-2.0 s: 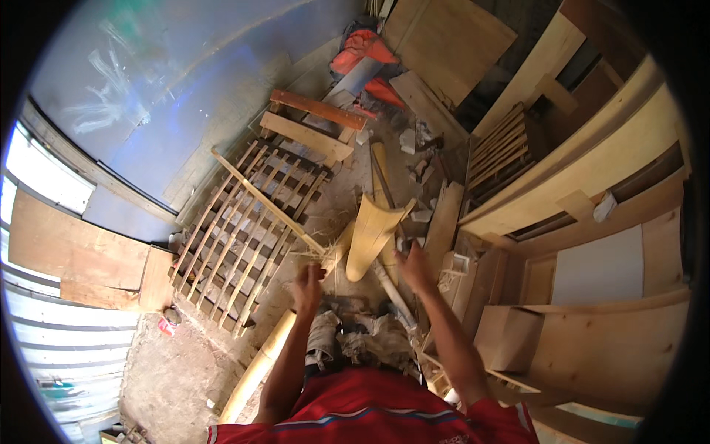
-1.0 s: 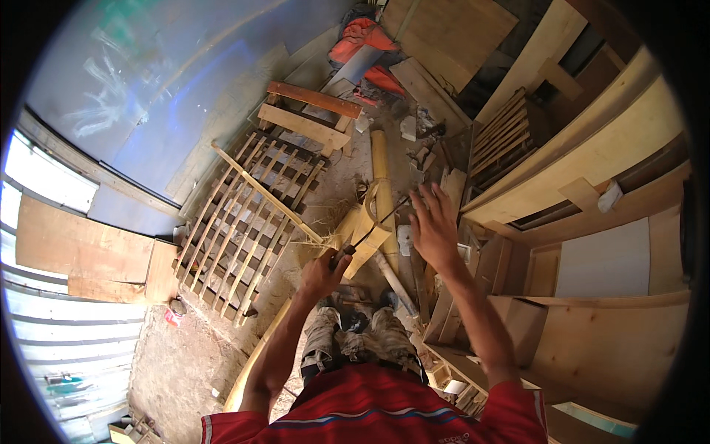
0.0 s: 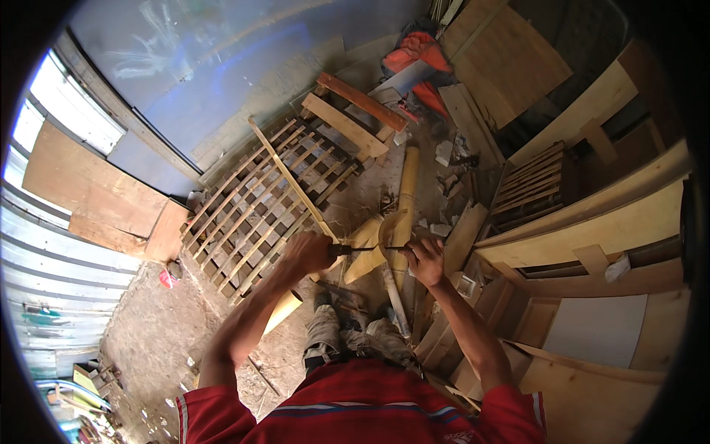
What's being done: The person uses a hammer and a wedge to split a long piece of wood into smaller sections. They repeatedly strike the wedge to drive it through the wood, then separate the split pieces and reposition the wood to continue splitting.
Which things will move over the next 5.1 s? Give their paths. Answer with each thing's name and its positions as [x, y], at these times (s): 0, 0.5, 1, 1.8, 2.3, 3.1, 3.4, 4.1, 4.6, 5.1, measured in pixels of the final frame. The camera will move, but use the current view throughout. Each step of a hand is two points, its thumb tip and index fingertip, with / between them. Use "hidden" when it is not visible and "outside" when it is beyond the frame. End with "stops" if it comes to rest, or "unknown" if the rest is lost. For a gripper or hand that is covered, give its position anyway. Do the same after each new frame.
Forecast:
split yellow bamboo section: [374, 244] [388, 220] [383, 248] [375, 244] [387, 245] [375, 235] [373, 217] [471, 253] [484, 273] [463, 261]
machete with wooden handle: [366, 249] [365, 224] [370, 255] [365, 253] [370, 247] [383, 231] [362, 215] [476, 231] [526, 256] [491, 237]
weathered brown wooden beam: hidden hidden hidden hidden hidden [420, 296] [420, 296] [417, 311] [411, 296] [415, 300]
left hand: [332, 252]/[327, 252] [323, 229]/[315, 227] [335, 256]/[328, 258] [328, 258]/[325, 254] [329, 253]/[325, 251] [335, 250]/[328, 248] [343, 243]/[331, 239] [481, 232]/[478, 233] [538, 256]/[532, 257] [504, 238]/[502, 238]
right hand: [403, 250]/[410, 247] [419, 227]/[427, 224] [410, 259]/[415, 257] [401, 259]/[414, 252] [418, 256]/[432, 247] [440, 238]/[451, 221] [472, 297]/[449, 291] [413, 335]/[416, 339] [403, 328]/[416, 326] [405, 326]/[418, 327]

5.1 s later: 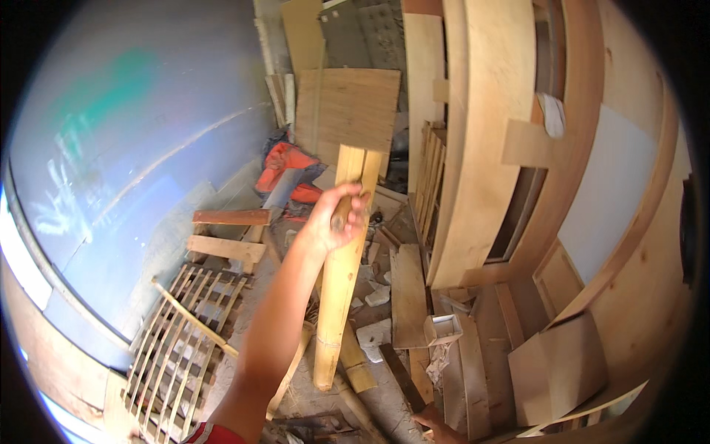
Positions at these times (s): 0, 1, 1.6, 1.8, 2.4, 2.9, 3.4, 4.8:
split yellow bamboo section: [342, 266] [230, 322] [231, 328] [232, 325] [225, 312] [231, 312] [220, 319] [227, 317]
machete with wooden handle: [346, 203] [222, 307] [221, 320] [221, 309] [209, 295] [230, 299] [218, 300] [217, 312]
weathered brown wooden beam: [404, 383] [332, 335] [353, 357] [338, 336] [352, 347] [386, 135] [403, 50] [348, 344]
left hand: [359, 187]/[366, 197] [193, 348]/[192, 347] [190, 351]/[188, 353] [193, 343]/[193, 344] [185, 328]/[185, 327] [191, 341]/[192, 340] [182, 340]/[182, 340] [183, 334]/[184, 336]
right hand: [410, 417]/[431, 407] outside outside/[397, 442] outside/[388, 431] outside/[405, 427] [378, 408]/[398, 378] [396, 346]/[422, 310] [399, 442]/[406, 416]

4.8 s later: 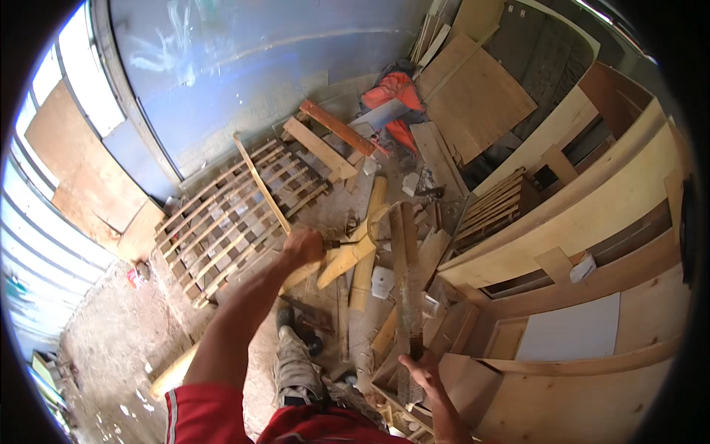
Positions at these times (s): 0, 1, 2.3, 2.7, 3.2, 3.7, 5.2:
split yellow bamboo section: [353, 250] [349, 237] [337, 239] [342, 243] [338, 236] [335, 239] [318, 231]
machete with wooden handle: [347, 243] [340, 229] [338, 233] [331, 238] [329, 228] [328, 233] [316, 229]
weathered brown wooden beam: [407, 297] [394, 284] [423, 257] [398, 296] [392, 289] [387, 293] [416, 256]
left hand: [316, 246]/[312, 243] [315, 245]/[311, 242] [304, 250]/[300, 248] [306, 251]/[303, 249] [305, 244]/[301, 241] [301, 246]/[298, 244] [285, 249]/[284, 248]
right hand: [404, 351]/[408, 341] [396, 354]/[403, 346] [407, 343]/[415, 332] [398, 356]/[401, 350] [399, 352]/[405, 347] [395, 346]/[400, 337] [402, 320]/[408, 322]

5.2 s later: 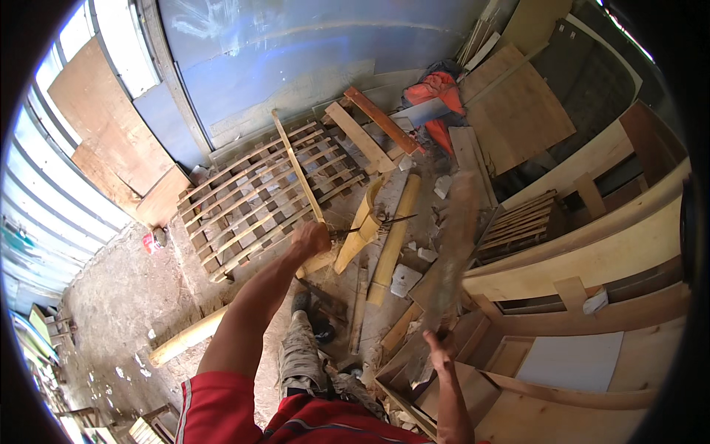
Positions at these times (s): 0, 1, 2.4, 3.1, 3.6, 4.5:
split yellow bamboo section: [359, 231] [383, 229] [402, 228] [350, 225] [354, 225] [368, 223]
machete with wooden handle: [358, 229] [370, 235] [379, 241] [354, 240] [354, 243] [376, 234]
weathered brown wooden beam: [451, 272] [492, 269] [431, 289] [451, 260] [448, 268] [451, 343]
left hand: [324, 243]/[321, 242] [344, 244]/[341, 246] [364, 249]/[356, 250] [318, 257]/[309, 258] [319, 258]/[310, 258] [340, 269]/[327, 269]
right hand: [427, 333]/[431, 335] [426, 324]/[435, 317] [404, 340]/[408, 343] [412, 331]/[420, 325] [414, 336]/[427, 326] [405, 389]/[414, 388]

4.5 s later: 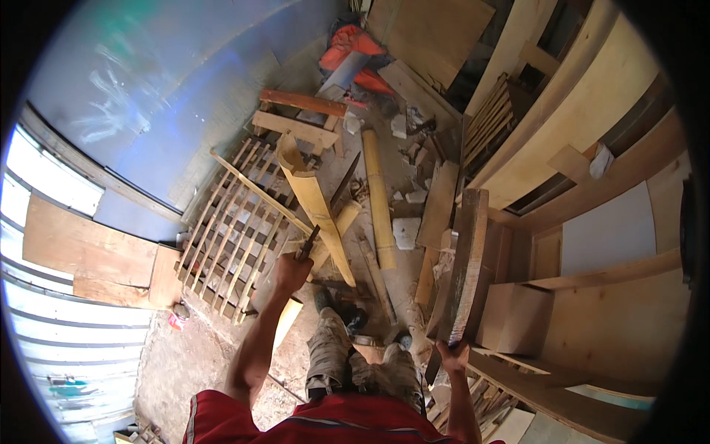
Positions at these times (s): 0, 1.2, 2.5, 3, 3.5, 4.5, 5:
split yellow bamboo section: [313, 205] [318, 209] [302, 217] [331, 210] [344, 215] [301, 198] [280, 238]
machete with wooden handle: [326, 211] [327, 209] [317, 217] [332, 232] [345, 226] [303, 192] [269, 230]
weathered brown wooden beam: [464, 275] [444, 288] [448, 298] [434, 284] [456, 214] [391, 313] [366, 336]
left hand: [310, 261]/[302, 267] [317, 251]/[309, 257] [313, 266]/[306, 272] [331, 258]/[325, 263] [336, 254]/[329, 257] [309, 231]/[308, 241] [288, 257]/[286, 266]
right hand: [437, 343]/[450, 337] [423, 347]/[435, 344] [425, 351]/[431, 351] [419, 344]/[427, 340] [435, 307]/[448, 300] [383, 336]/[393, 339] [359, 368]/[375, 367]

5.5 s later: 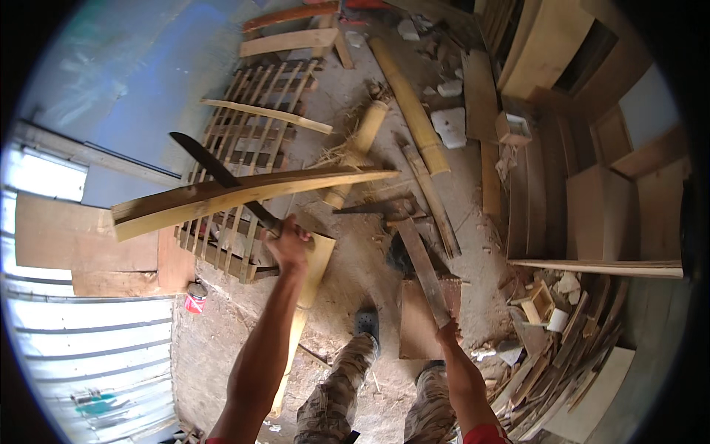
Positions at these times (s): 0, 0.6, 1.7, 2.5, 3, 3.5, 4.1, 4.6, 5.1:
split yellow bamboo section: [244, 192] [177, 189] [359, 323] [301, 349] [218, 192] [288, 207] [312, 186] [363, 188] [136, 62]
machete with wooden handle: [230, 183] [201, 184] [360, 308] [346, 358] [284, 372] [326, 280] [348, 246] [389, 244] [189, 241]
weathered brown wooden beam: [424, 272] [430, 296] stops
left hand: [288, 216]/[289, 226] [239, 277]/[242, 294] [182, 271]/[182, 256] [189, 294]/[238, 320] [120, 246]/[162, 229] [247, 337]/[267, 338] [278, 353]/[292, 354] [317, 359]/[330, 365] [296, 357]/[311, 357]
right hand: [435, 329]/[454, 317] [385, 290]/[383, 262] [348, 349]/[366, 352] [330, 385]/[355, 388] [268, 397]/[296, 417] [315, 326]/[338, 335] [334, 286]/[347, 297] [375, 275]/[382, 286] [200, 300]/[232, 307]

